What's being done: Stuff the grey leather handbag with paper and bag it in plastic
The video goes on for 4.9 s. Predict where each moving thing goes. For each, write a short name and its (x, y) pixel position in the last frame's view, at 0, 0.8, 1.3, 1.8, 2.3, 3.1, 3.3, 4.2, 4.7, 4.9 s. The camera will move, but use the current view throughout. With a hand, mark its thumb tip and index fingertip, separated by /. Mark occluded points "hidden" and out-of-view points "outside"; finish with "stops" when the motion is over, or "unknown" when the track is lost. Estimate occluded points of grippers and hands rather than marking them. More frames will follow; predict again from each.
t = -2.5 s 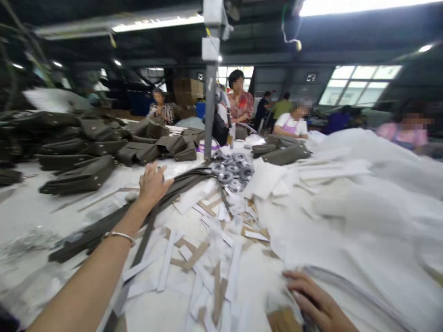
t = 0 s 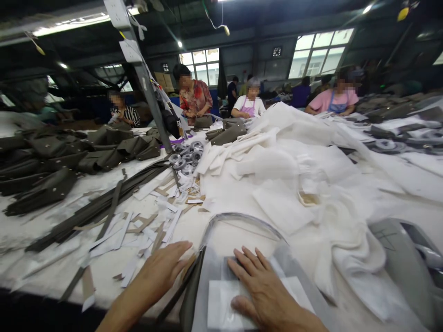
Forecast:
grey leather handbag in protective wrap: (249, 295) (250, 268) (249, 271) (248, 274) stops
coiled grey strap in plastic: hidden hidden hidden (180, 166) (220, 217) (224, 243) (223, 240) (226, 237) stops
white and brown paper strip: hidden (146, 266) (146, 266) (146, 266) (146, 266) (146, 266) (146, 266) (146, 266) (148, 275) (143, 277)
left hand: (186, 261)/(194, 247) (209, 241)/(213, 233) (187, 188)/(190, 185) (187, 168)/(183, 166) (210, 220)/(214, 220) (214, 224)/(222, 218) (215, 227)/(220, 223) unknown
right hand: (234, 307)/(228, 263) (286, 213)/(287, 205) unknown

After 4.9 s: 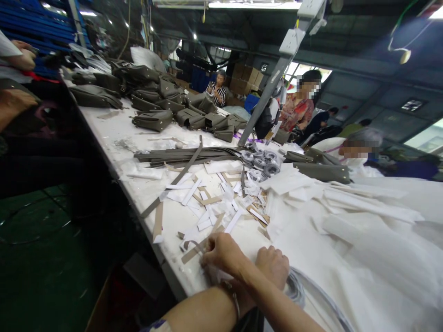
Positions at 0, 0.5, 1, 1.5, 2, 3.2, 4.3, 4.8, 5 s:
coiled grey strap in plastic: (291, 288) (285, 282) (292, 283) (291, 281) (291, 284) (306, 292) hidden hidden hidden
white and brown paper strip: (206, 255) (314, 275) (297, 266) (310, 287) (298, 257) (321, 291) hidden hidden hidden
left hand: (282, 267)/(284, 268) (280, 267)/(280, 263) (284, 264)/(287, 261) (285, 243)/(278, 265) (301, 265)/(286, 264) (310, 297)/(304, 285) unknown
right hand: (208, 258)/(210, 252) (310, 276)/(312, 279) (297, 275)/(296, 278) (302, 275)/(298, 260) (304, 283)/(295, 269) (312, 291)/(305, 288) unknown

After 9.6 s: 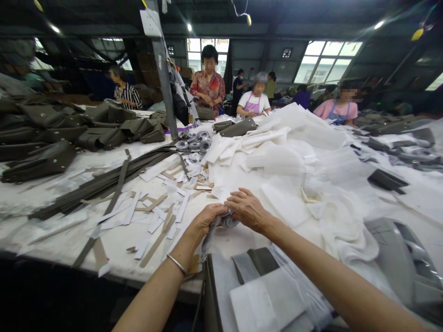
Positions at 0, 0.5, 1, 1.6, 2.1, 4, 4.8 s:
grey leather handbag in protective wrap: (263, 290) (265, 290) (265, 298) (258, 246) (258, 248) (247, 245) (252, 249)
coiled grey strap in plastic: (227, 218) (228, 202) stops
left hand: (230, 209)/(228, 212) (188, 249)/(182, 259) unknown
right hand: (231, 214)/(226, 205) (311, 239)/(317, 248) (302, 326)/(276, 294) (275, 265)/(254, 248) (267, 278)/(253, 252) unknown

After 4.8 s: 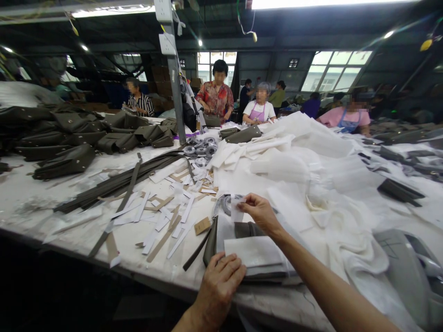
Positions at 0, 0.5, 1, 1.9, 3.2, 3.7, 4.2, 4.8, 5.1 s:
grey leather handbag in protective wrap: (253, 251) (257, 249) (260, 253) (263, 254) (262, 255) (261, 249) stops
left hand: (239, 277)/(248, 269) (233, 267)/(237, 260) (235, 274)/(246, 274) (238, 278)/(247, 280) (242, 284)/(243, 280) (234, 276)/(241, 277) (232, 268)/(237, 268) (247, 280)/(247, 266) (247, 282)/(247, 261)
right hand: (237, 205)/(242, 207) (244, 263)/(240, 266) (273, 324)/(263, 323) (256, 311)/(246, 301) (256, 291)/(242, 273) (245, 276)/(240, 259) (243, 249)/(243, 257) (241, 239)/(243, 240) (243, 227)/(244, 228)

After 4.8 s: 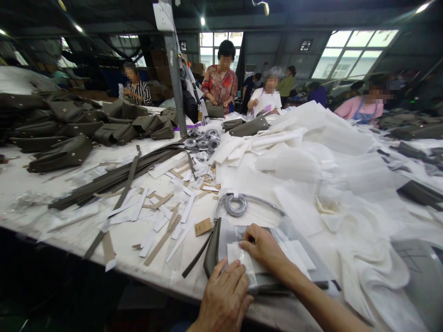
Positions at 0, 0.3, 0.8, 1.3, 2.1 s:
left hand: (252, 295)/(252, 277) (252, 298)/(252, 272) (244, 291)/(251, 277) (249, 291)/(255, 271) (240, 288)/(255, 273)
right hand: (245, 243)/(247, 246) (247, 231)/(248, 232) (240, 267)/(235, 242) (233, 248)/(231, 226) (271, 238)/(270, 221)

